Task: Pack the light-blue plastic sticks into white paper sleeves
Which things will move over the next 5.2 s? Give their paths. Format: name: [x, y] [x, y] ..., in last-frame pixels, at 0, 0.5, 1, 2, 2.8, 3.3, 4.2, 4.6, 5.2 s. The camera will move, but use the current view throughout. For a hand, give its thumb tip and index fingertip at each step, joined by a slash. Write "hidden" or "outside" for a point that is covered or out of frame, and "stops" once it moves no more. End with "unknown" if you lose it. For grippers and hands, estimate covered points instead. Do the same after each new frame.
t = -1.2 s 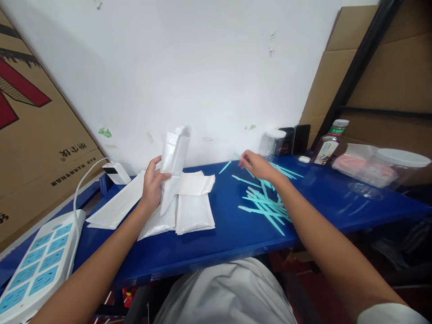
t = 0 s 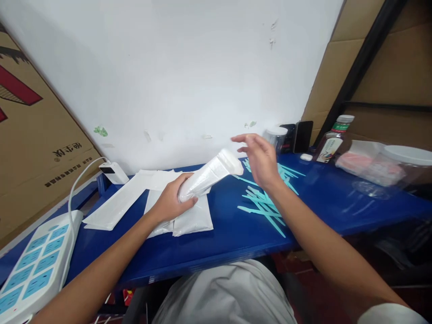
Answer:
white paper sleeve: [208, 176] [188, 174] [194, 177] [197, 178] [231, 188] [221, 201] [223, 208] stops
white paper sleeve: hidden hidden hidden hidden [184, 186] [178, 179] [193, 187] [191, 187] [192, 179]
left hand: [197, 197]/[196, 176] [190, 180]/[189, 166] [187, 178]/[190, 171] [190, 180]/[195, 175] [189, 197]/[185, 176] [184, 187]/[180, 161] [194, 200]/[192, 172] [197, 199]/[196, 170] [189, 191]/[190, 167]
right hand: [245, 141]/[234, 146] [197, 202]/[196, 187] [198, 191]/[200, 192] [211, 168]/[217, 177] [229, 176]/[233, 178] [224, 188]/[223, 187] [220, 170]/[224, 177] [205, 185]/[211, 191] [253, 177]/[259, 176]

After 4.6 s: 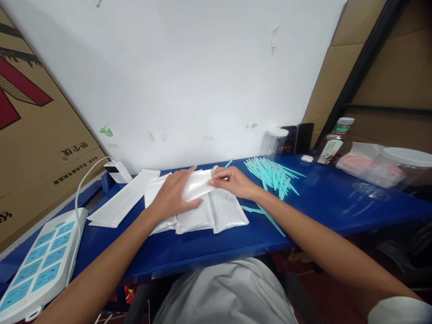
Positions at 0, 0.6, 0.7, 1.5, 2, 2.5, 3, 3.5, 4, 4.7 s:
white paper sleeve: [194, 185] [195, 178] [196, 177] [194, 179] [196, 182] [195, 177] [183, 165] [196, 179] [197, 180] [199, 184]
light-blue plastic sticks: hidden [250, 168] [248, 169] [230, 167] [220, 176] [216, 174] hidden hidden hidden hidden
light-blue plastic sticks: hidden hidden hidden hidden hidden hidden [240, 176] [239, 177] [240, 178] [221, 182]
left hand: [199, 197]/[199, 169] [192, 190]/[193, 166] [192, 190]/[193, 167] [191, 190]/[192, 169] [192, 193]/[196, 172] [191, 187]/[192, 168] [183, 177]/[177, 159] [193, 189]/[193, 172] [193, 190]/[194, 172] [195, 194]/[200, 175]
right hand: [208, 183]/[214, 190] [254, 177]/[260, 176] [252, 177]/[259, 177] [239, 172]/[241, 175] [224, 176]/[226, 179] [227, 153]/[222, 162] [242, 177]/[245, 177] [244, 183]/[248, 182] [243, 185]/[253, 185] [220, 182]/[221, 186]

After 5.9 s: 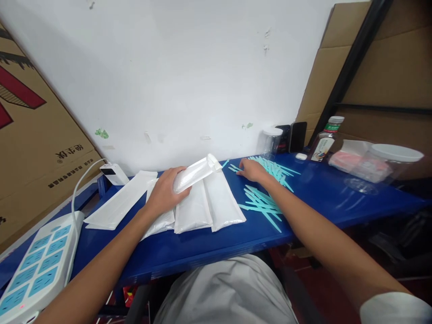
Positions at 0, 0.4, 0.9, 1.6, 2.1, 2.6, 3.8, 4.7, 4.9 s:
white paper sleeve: [194, 174] [197, 176] [197, 178] [197, 180] [196, 182] [164, 164] [195, 182] [154, 164] [169, 166]
light-blue plastic sticks: [236, 168] [234, 171] [236, 169] [225, 178] hidden hidden hidden hidden hidden
light-blue plastic sticks: hidden hidden hidden hidden hidden [253, 167] [222, 179] hidden hidden
left hand: [189, 187]/[187, 170] [190, 189]/[190, 172] [191, 190]/[191, 173] [191, 192]/[192, 174] [191, 192]/[196, 174] [173, 170]/[158, 153] [189, 193]/[193, 175] [164, 167]/[150, 155] [176, 172]/[160, 157]
right hand: [239, 173]/[241, 171] [240, 175]/[244, 178] [241, 176]/[246, 178] [229, 178]/[235, 183] [213, 168]/[215, 177] [249, 167]/[254, 167] [221, 178]/[225, 180] [249, 145]/[245, 148] [251, 173]/[257, 173]

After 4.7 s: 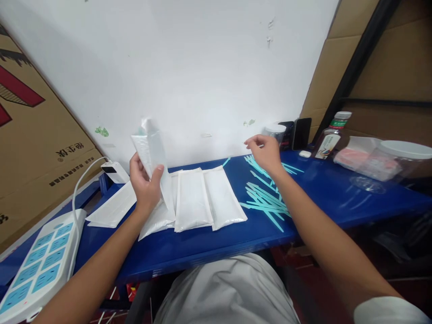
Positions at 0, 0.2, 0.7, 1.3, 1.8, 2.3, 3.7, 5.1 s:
white paper sleeve: [153, 162] [168, 164] [182, 165] [193, 180] [192, 180] [193, 179] [144, 158] [193, 180]
light-blue plastic sticks: hidden hidden hidden [251, 168] [237, 170] [234, 180] [116, 128] hidden
left hand: [163, 165]/[149, 153] [175, 170]/[160, 155] [176, 179]/[179, 158] [185, 193]/[192, 173] [184, 192]/[192, 173] [185, 193]/[192, 173] [160, 164]/[140, 149] [188, 192]/[193, 171]
right hand: [250, 142]/[246, 146] [252, 171]/[259, 171] [253, 173]/[259, 171] [254, 175]/[259, 174] [242, 174]/[247, 177] [237, 186]/[247, 184] [248, 142]/[246, 144] [232, 177]/[233, 178]

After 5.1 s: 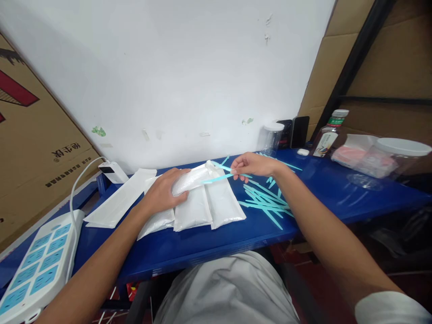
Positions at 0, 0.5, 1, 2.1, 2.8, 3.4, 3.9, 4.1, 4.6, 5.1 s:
white paper sleeve: [192, 179] [193, 180] [195, 183] [188, 179] [191, 181] [189, 178] [183, 180] [183, 179] [175, 167] [191, 163]
left hand: [188, 192]/[192, 170] [189, 192]/[194, 172] [194, 192]/[197, 173] [189, 189]/[186, 168] [194, 190]/[195, 169] [192, 185]/[186, 165] [175, 170]/[181, 167] [174, 170]/[177, 164] [167, 161]/[162, 175] [194, 178]/[191, 167]
right hand: [232, 175]/[232, 176] [224, 176]/[226, 177] [211, 167]/[214, 175] [244, 169]/[247, 170] [203, 174]/[196, 173] [205, 179]/[206, 184] [201, 182]/[203, 178] [204, 182]/[199, 179] [206, 171]/[200, 164] [204, 171]/[206, 171]

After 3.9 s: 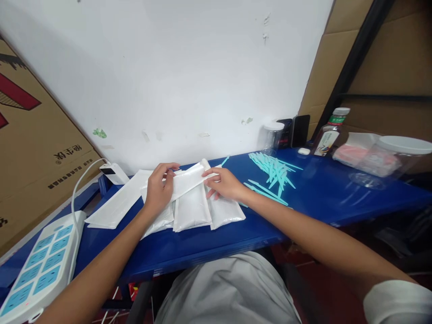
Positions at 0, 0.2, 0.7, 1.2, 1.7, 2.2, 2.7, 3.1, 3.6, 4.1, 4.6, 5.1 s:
white paper sleeve: [181, 182] [181, 180] [173, 168] [188, 165] [209, 182] [222, 196] stops
white paper sleeve: [119, 200] [119, 200] [119, 200] [119, 200] [119, 200] [119, 200] [128, 197] [128, 192] [169, 187] [188, 187] [187, 181] [183, 176]
left hand: [173, 171]/[180, 168] [173, 171]/[176, 165] [166, 162]/[162, 176] [192, 179]/[190, 168] [194, 179]/[196, 184] [165, 168]/[164, 169] [146, 191]/[133, 183] [139, 189]/[118, 178] [182, 196]/[178, 165] [192, 206]/[191, 173] [192, 195]/[190, 165] [186, 188]/[185, 166]
right hand: [201, 183]/[203, 179] [203, 182]/[198, 180] [204, 172]/[198, 165] [202, 172]/[204, 172] [218, 162]/[216, 161] [222, 179]/[223, 180] [243, 165]/[247, 168] [243, 165]/[247, 168] [242, 179]/[249, 177] [259, 217]/[268, 201] [228, 167]/[227, 173] [214, 149]/[210, 151]

